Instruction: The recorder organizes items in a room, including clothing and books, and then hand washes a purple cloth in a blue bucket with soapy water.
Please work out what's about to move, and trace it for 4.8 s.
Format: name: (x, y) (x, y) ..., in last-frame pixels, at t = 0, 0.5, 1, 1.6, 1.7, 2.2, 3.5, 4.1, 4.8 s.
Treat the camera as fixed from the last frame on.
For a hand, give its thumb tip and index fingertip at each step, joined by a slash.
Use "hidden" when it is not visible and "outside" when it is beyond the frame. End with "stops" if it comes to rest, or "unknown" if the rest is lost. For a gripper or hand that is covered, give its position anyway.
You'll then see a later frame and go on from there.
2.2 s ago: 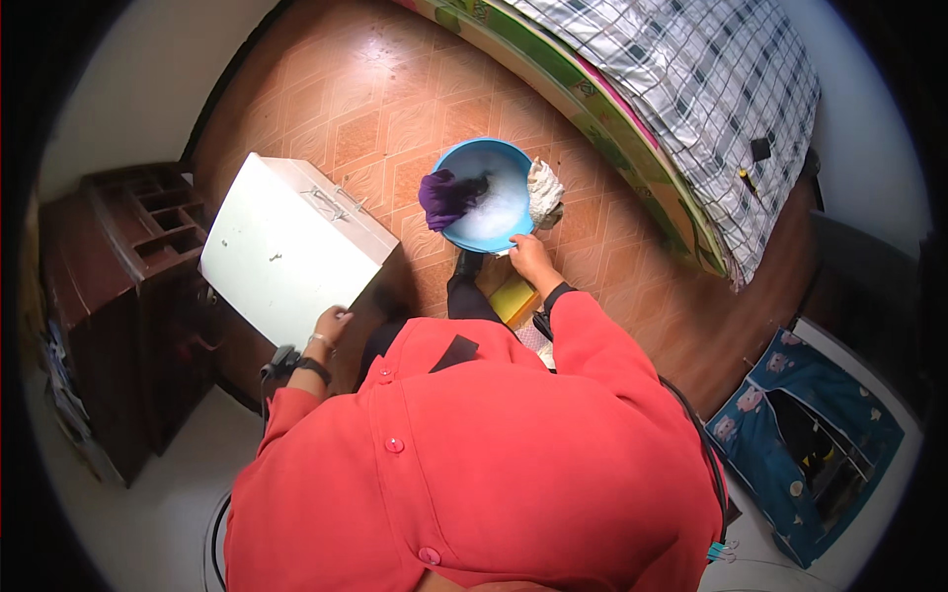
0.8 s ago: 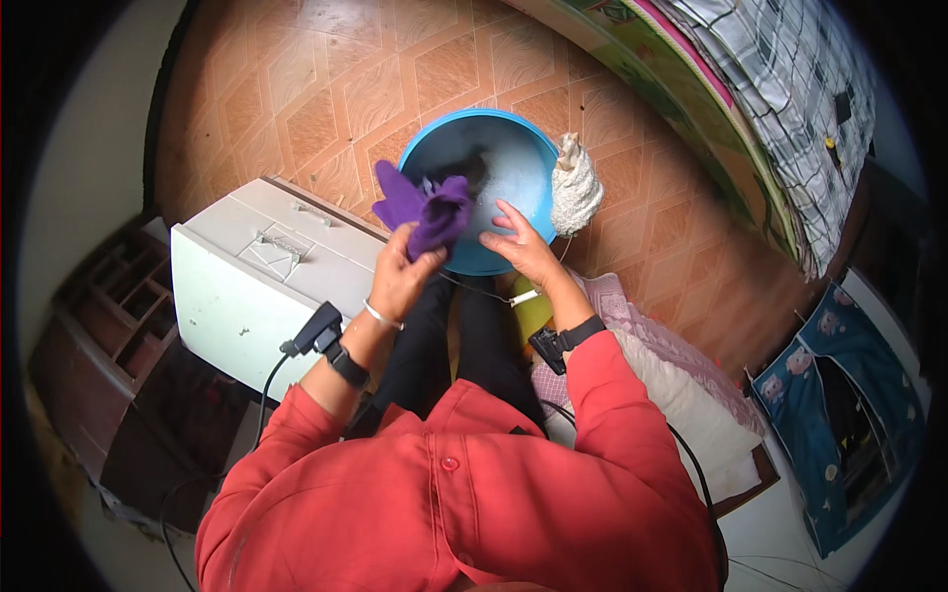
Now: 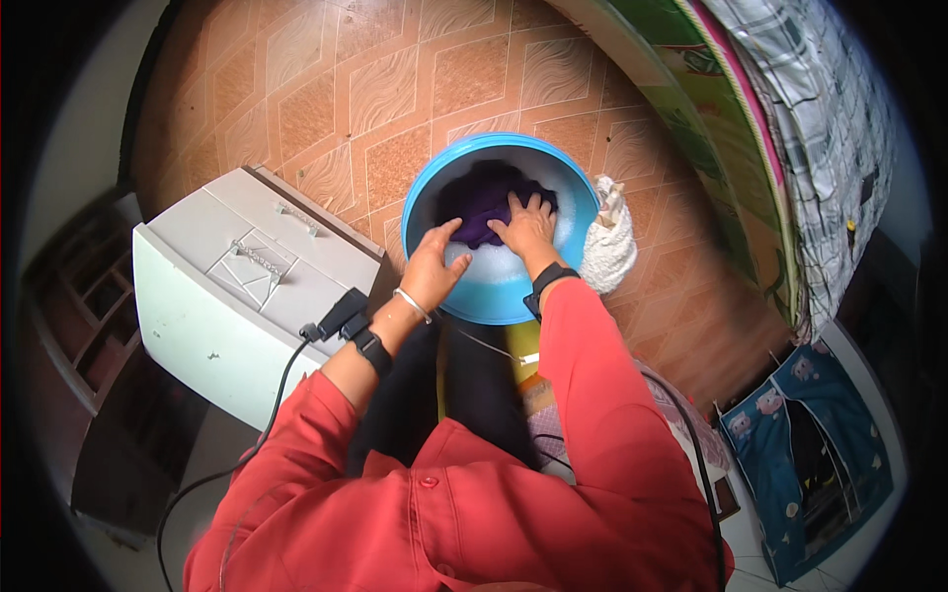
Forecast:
purple cloth: (486, 200) (489, 194) (493, 202) (504, 215) (501, 235) (495, 181) (509, 243) (520, 243) (501, 196)
left hand: (469, 257)/(458, 220) (477, 231)/(461, 210) (481, 204)/(495, 212) (492, 212)/(507, 222) (485, 206)/(496, 210) (485, 223)/(463, 207) (499, 237)/(505, 221) (483, 217)/(493, 228) (488, 236)/(473, 208)
right hand: (498, 221)/(517, 193) (517, 206)/(533, 196) (466, 229)/(483, 228) (483, 204)/(502, 210) (512, 191)/(528, 198) (513, 188)/(533, 176) (542, 213)/(532, 215) (448, 244)/(463, 250) (510, 209)/(533, 180)

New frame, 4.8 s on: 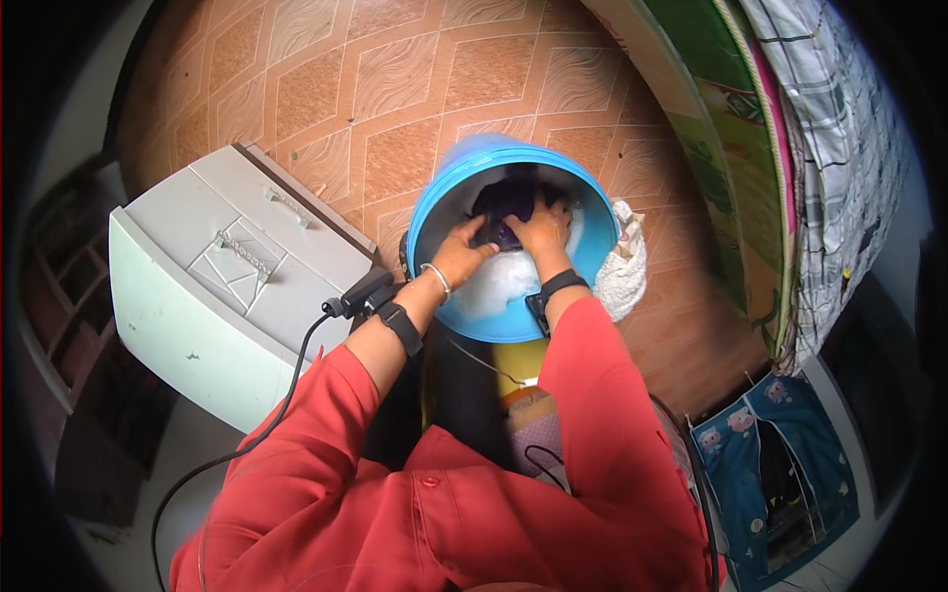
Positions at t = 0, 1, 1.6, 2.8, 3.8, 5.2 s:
purple cloth: (508, 204) (497, 261) (508, 201) (484, 261) (492, 206) (500, 250)
left hand: (492, 246)/(477, 214) (509, 204)/(523, 240) (472, 220)/(456, 210) (492, 213)/(514, 214) (469, 204)/(452, 213) (486, 242)/(499, 221)
right hand: (516, 217)/(541, 189) (476, 297)/(499, 276) (538, 228)/(550, 218) (468, 255)/(492, 238) (501, 231)/(510, 229) (509, 281)/(522, 223)

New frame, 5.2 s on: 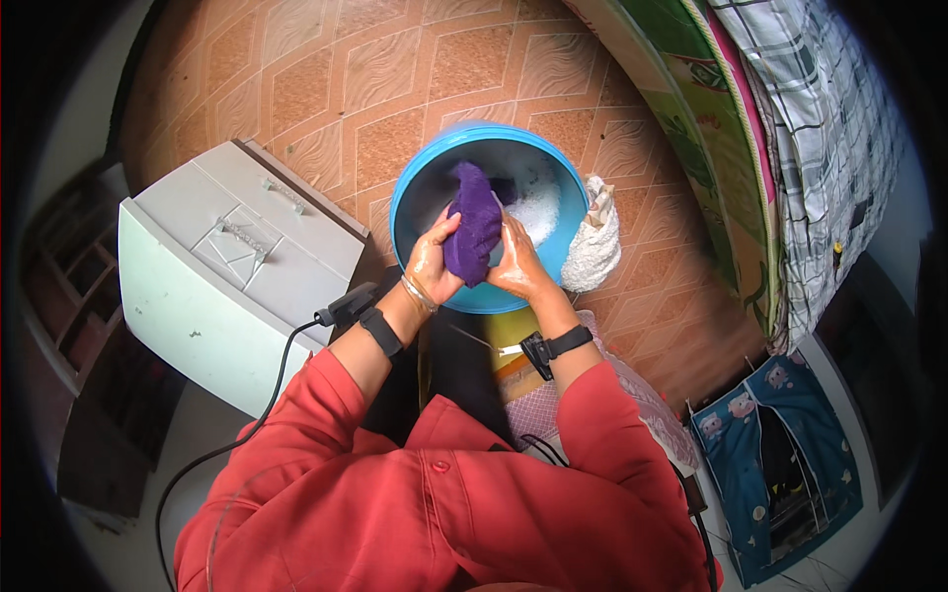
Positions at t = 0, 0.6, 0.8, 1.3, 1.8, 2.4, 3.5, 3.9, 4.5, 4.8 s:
purple cloth: (472, 225) (493, 170) (489, 190) (474, 269) (484, 231) (469, 253) (500, 197) (505, 272) (488, 229) (468, 238)
left hand: (457, 217)/(470, 199) (443, 211)/(441, 200) (455, 213)/(455, 201) (481, 199)/(503, 224) (474, 204)/(485, 205) (461, 180)/(475, 203) (470, 198)/(462, 183) (485, 221)/(496, 230) (489, 227)/(514, 245) (480, 237)/(494, 242)
right hand: (483, 255)/(493, 199) (494, 176)/(511, 166) (497, 198)/(507, 187) (461, 308)/(470, 273) (490, 205)/(510, 202) (490, 293)/(485, 260) (505, 231)/(519, 219) (527, 309)/(525, 277) (497, 265)/(497, 251) (489, 296)/(486, 261)

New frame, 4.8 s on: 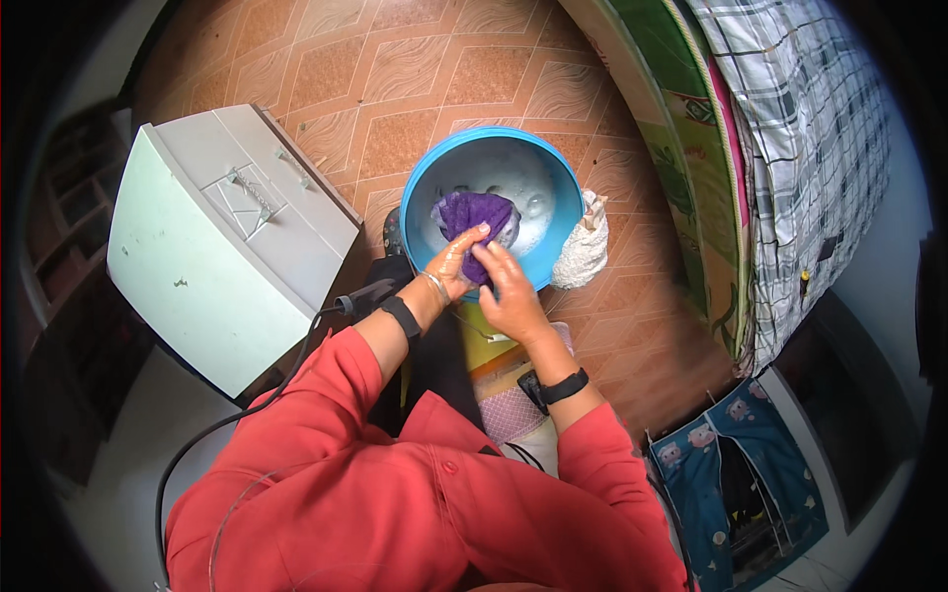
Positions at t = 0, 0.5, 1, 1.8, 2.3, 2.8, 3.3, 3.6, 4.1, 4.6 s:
purple cloth: (474, 225) (508, 239) (500, 243) (494, 237) (512, 256) (505, 251) (510, 247) (509, 253) (528, 270) (518, 237)
left hand: (485, 226)/(495, 233) (504, 246)/(513, 256) (515, 268)/(516, 266) (490, 209)/(504, 252) (481, 224)/(511, 282) (512, 278)/(517, 265) (514, 269)/(498, 222) (504, 259)/(514, 284) (534, 304)/(546, 293) (523, 287)/(522, 253)
right hand: (487, 281)/(489, 248) (567, 218)/(516, 192) (512, 215)/(517, 206) (541, 227)/(549, 208) (558, 228)/(535, 214) (508, 217)/(511, 214) (509, 210)/(522, 215) (531, 268)/(544, 204) (528, 263)/(531, 231) (500, 235)/(520, 216)

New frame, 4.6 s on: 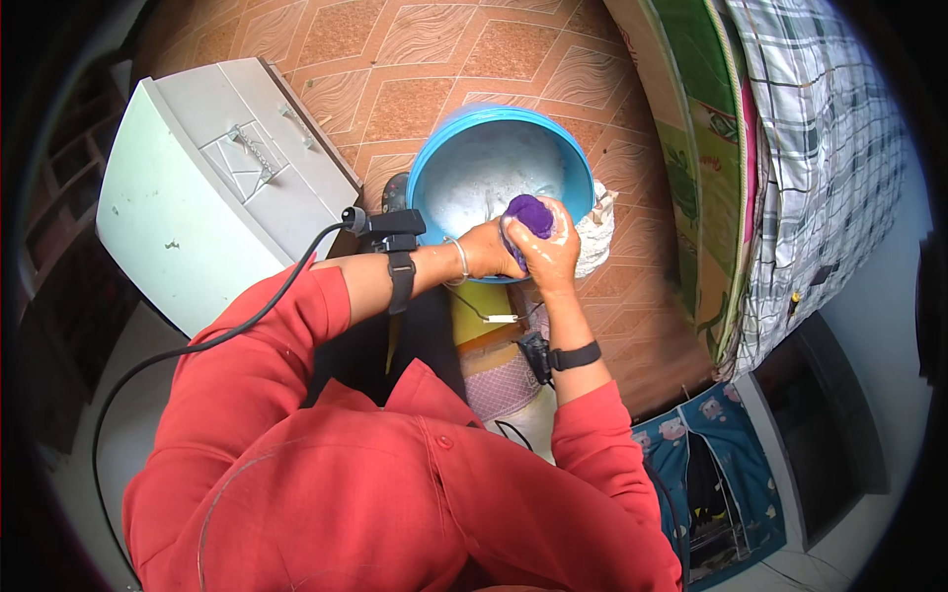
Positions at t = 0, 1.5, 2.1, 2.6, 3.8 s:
purple cloth: (527, 223) (620, 430) (612, 391) (604, 352) (733, 541)
left hand: (526, 274)/(528, 239) (593, 476)/(615, 418) (588, 420)/(609, 375) (582, 379)/(580, 289) (679, 557)/(674, 523)
right hand: (511, 220)/(532, 204) (665, 440)/(677, 410) (617, 391)/(637, 396) (631, 346)/(640, 353) (750, 565)/(764, 509)

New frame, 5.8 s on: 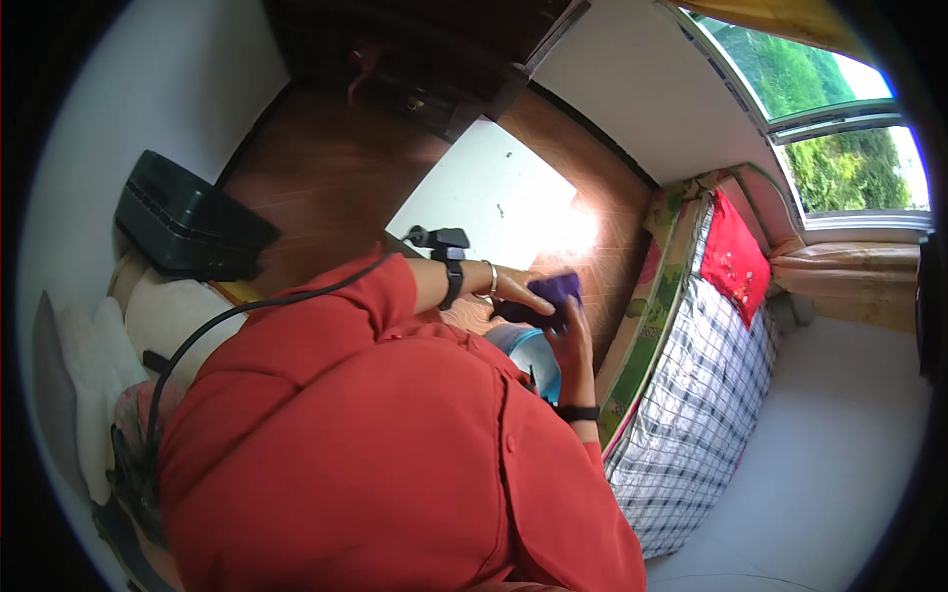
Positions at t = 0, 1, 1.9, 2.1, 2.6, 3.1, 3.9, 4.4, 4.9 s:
purple cloth: (548, 299) (480, 251) (508, 234) (503, 228) (517, 207) (622, 145) (563, 185) (557, 177) (553, 177)
left hand: (552, 314)/(552, 293) (460, 204)/(437, 227) (472, 202)/(469, 225) (469, 215)/(461, 233) (495, 168)/(495, 182) (651, 45)/(654, 76) (547, 136)/(552, 153) (534, 100)/(526, 104) (544, 86)/(541, 95)
right hand: (544, 323)/(566, 292) (513, 253)/(508, 252) (536, 251)/(536, 246) (527, 270)/(527, 266) (551, 251)/(553, 246) (596, 192)/(610, 171) (626, 181)/(604, 163) (637, 212)/(625, 217) (649, 222)/(661, 222)

